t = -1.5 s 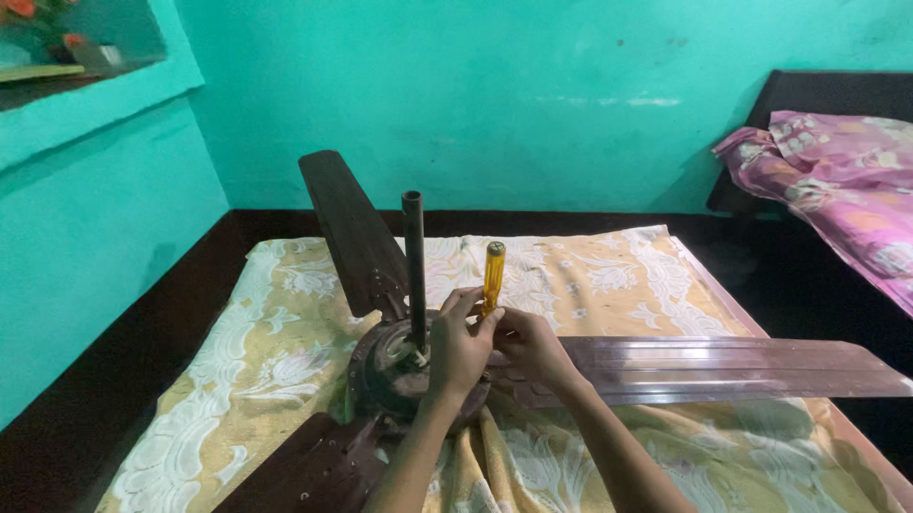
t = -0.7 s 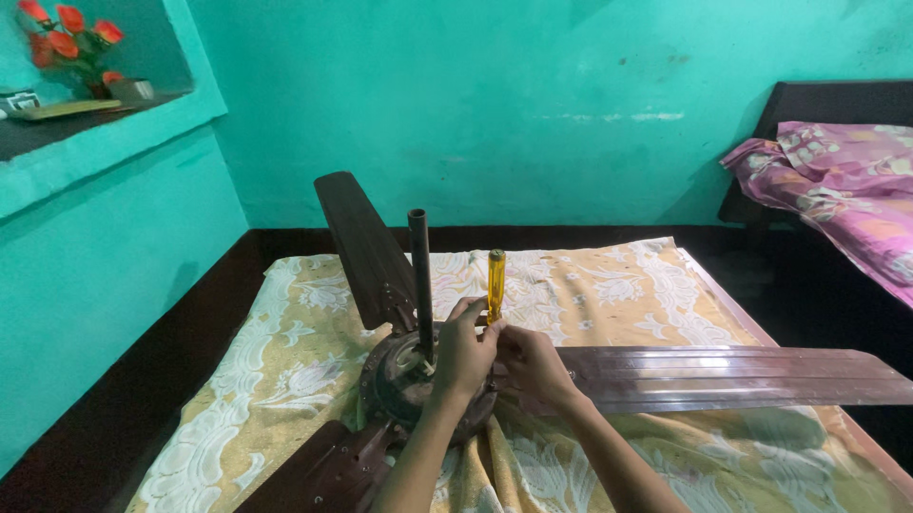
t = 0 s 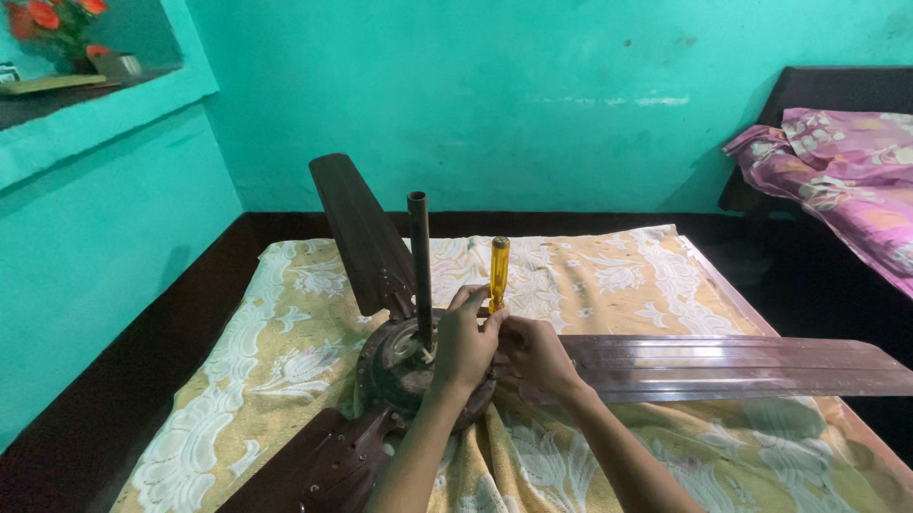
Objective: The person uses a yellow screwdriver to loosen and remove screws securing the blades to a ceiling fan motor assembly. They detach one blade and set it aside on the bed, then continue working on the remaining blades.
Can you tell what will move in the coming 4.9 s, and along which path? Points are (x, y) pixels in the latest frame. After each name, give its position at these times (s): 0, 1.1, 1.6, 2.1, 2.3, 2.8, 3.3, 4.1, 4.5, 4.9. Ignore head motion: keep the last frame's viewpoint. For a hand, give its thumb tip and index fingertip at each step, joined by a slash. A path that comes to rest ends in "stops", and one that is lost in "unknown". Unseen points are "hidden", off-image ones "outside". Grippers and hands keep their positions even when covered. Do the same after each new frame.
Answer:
yellow screwdriver: (496, 291) (490, 296) (496, 302) (491, 306) (494, 309) (496, 305) (495, 318) (499, 306) (500, 302) (503, 299)
left hand: (505, 309)/(495, 290) (495, 310)/(483, 298) (502, 313)/(499, 305) (491, 312)/(495, 309) (495, 317)/(489, 320) (509, 313)/(506, 306) (511, 322)/(506, 315) (510, 309)/(506, 302) (510, 309)/(506, 295) (510, 307)/(500, 295)
right hand: (497, 342)/(493, 333) (493, 254)/(495, 228) (495, 252)/(495, 266) (491, 246)/(482, 263) (497, 249)/(494, 266) (500, 249)/(504, 268) (509, 252)/(504, 273) (499, 251)/(487, 256) (498, 254)/(487, 263) (508, 263)/(505, 265)

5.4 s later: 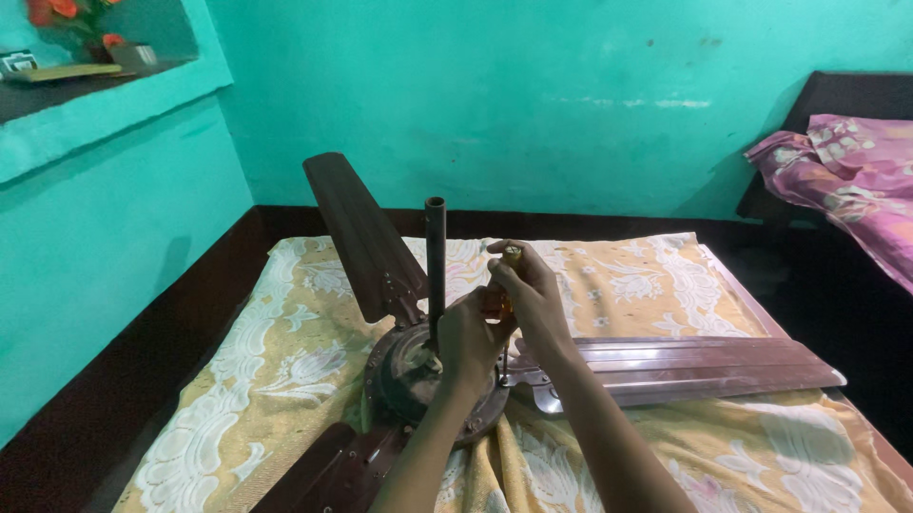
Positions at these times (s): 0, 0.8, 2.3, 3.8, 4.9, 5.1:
right hand: (499, 269)/(501, 243) (494, 270)/(534, 233) (504, 280)/(505, 235) (506, 281)/(519, 232) (510, 280)/(519, 228) (516, 279)/(519, 235)

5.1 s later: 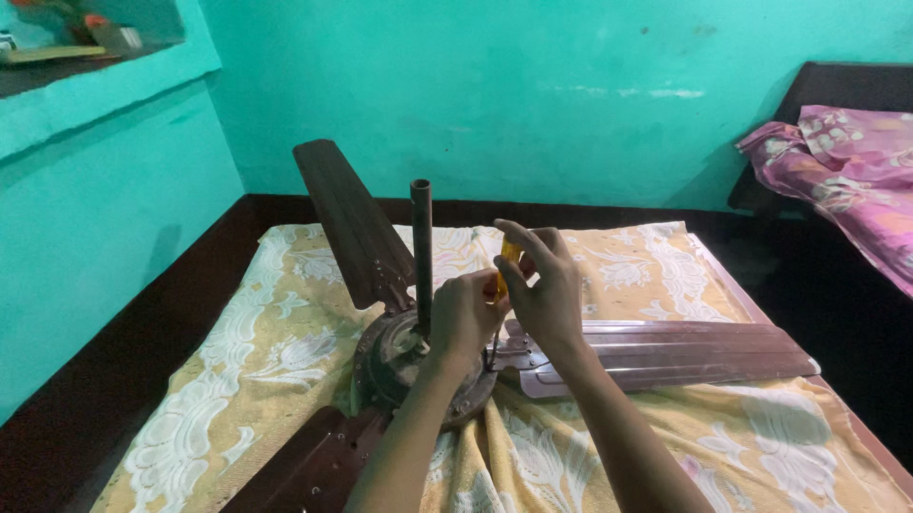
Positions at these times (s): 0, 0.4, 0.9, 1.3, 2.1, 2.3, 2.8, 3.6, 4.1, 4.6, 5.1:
yellow screwdriver: (504, 282) (505, 278) (497, 283) (502, 279) (506, 274) (496, 278) (481, 269) (480, 271) (481, 279) (445, 299) (407, 304)
left hand: (509, 293)/(505, 284) (504, 296)/(492, 271) (503, 302)/(491, 295) (507, 284)/(491, 280) (507, 285)/(502, 267) (509, 284)/(491, 275) (499, 270)/(479, 252) (493, 270)/(481, 244) (493, 277)/(487, 247) (458, 299)/(443, 265) (417, 313)/(407, 274)
right hand: (504, 262)/(508, 218) (499, 263)/(510, 216) (489, 264)/(504, 226) (491, 264)/(505, 214) (496, 264)/(515, 204) (492, 278)/(502, 218) (496, 365)/(496, 354) (503, 320)/(507, 318) (503, 316)/(502, 314) (456, 367)/(444, 344) (411, 375)/(404, 365)

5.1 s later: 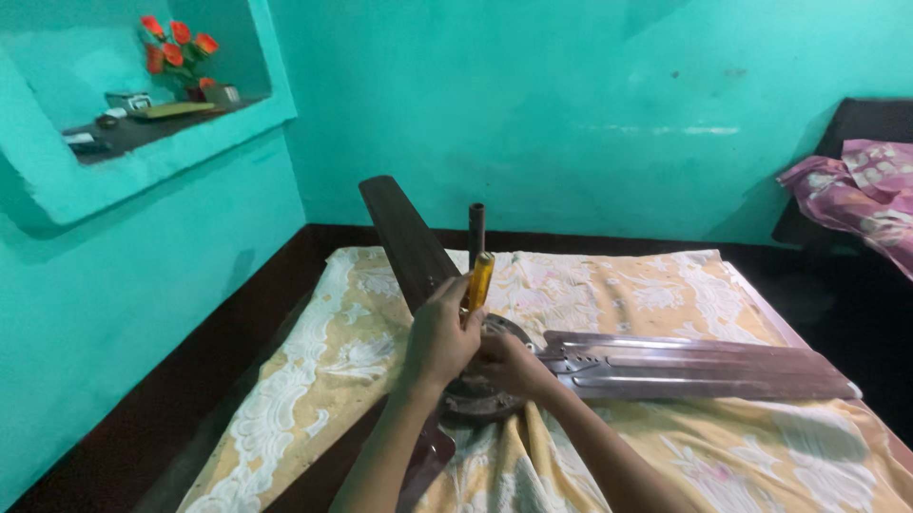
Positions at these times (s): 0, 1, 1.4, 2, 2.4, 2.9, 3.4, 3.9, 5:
left hand: (484, 307)/(476, 275) (473, 309)/(469, 286) (473, 309)/(465, 293) (478, 321)/(473, 296) (479, 324)/(476, 297) (481, 320)/(469, 303) (473, 320)/(463, 301) (477, 327)/(462, 302) (480, 320)/(450, 297)
right hand: (470, 369)/(463, 361) (461, 376)/(455, 367) (460, 376)/(456, 367) (463, 380)/(466, 372) (464, 381)/(465, 373) (468, 369)/(466, 351) (460, 294)/(473, 255) (472, 297)/(466, 260) (460, 293)/(457, 255)

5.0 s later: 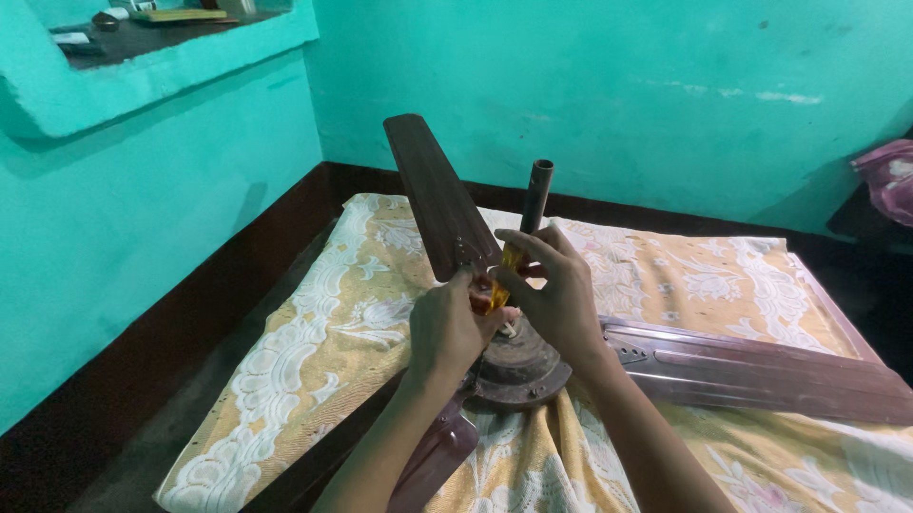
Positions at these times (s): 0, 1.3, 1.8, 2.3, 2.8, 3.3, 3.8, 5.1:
yellow screwdriver: (499, 295) (496, 299) (475, 294) (491, 292) (494, 290) (500, 288) (488, 297) (480, 292)
left hand: (517, 309)/(484, 278) (495, 310)/(488, 249) (493, 295)/(474, 259) (496, 304)/(497, 289) (508, 302)/(495, 280) (499, 304)/(494, 282) (499, 311)/(485, 299) (486, 304)/(478, 297)
right hand: (497, 277)/(499, 231) (490, 275)/(495, 241) (481, 275)/(490, 224) (488, 268)/(494, 227) (494, 272)/(503, 226) (495, 271)/(507, 227) (483, 282)/(493, 220) (477, 292)/(495, 232)

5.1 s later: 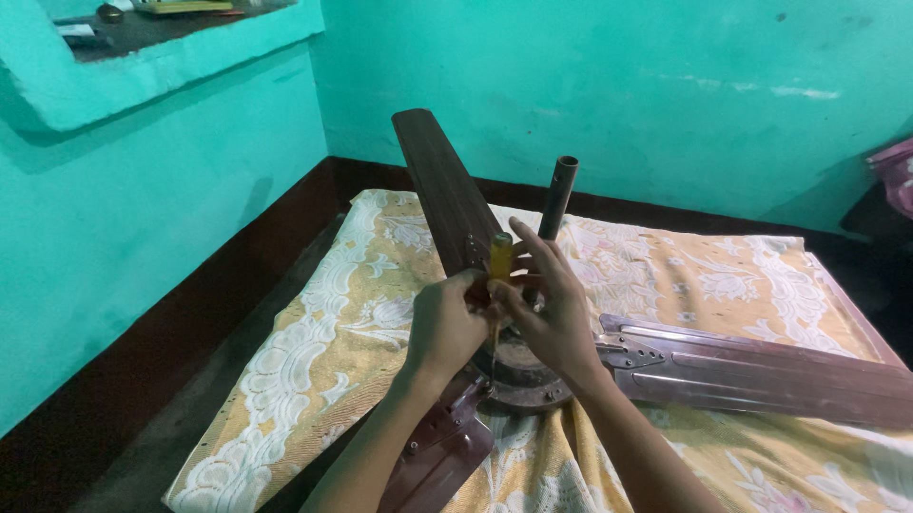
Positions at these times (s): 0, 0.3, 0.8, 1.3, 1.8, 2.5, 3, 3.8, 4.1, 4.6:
yellow screwdriver: (498, 289) (465, 266) (478, 279) (478, 281) (499, 293) (501, 292) (501, 294) (498, 289) (507, 291) (500, 294)
left hand: (503, 302)/(495, 294) (482, 276)/(470, 271) (493, 290)/(481, 281) (496, 293)/(483, 288) (510, 304)/(504, 292) (513, 304)/(507, 278) (515, 300)/(506, 268) (515, 287)/(478, 274) (498, 300)/(499, 267) (505, 297)/(497, 277)
right hand: (495, 289)/(516, 226) (494, 354)/(494, 346) (493, 384)/(483, 376) (500, 360)/(492, 337) (492, 358)/(489, 345) (490, 356)/(494, 346) (491, 356)/(494, 343) (487, 286)/(509, 246) (514, 268)/(527, 217) (502, 269)/(511, 216)

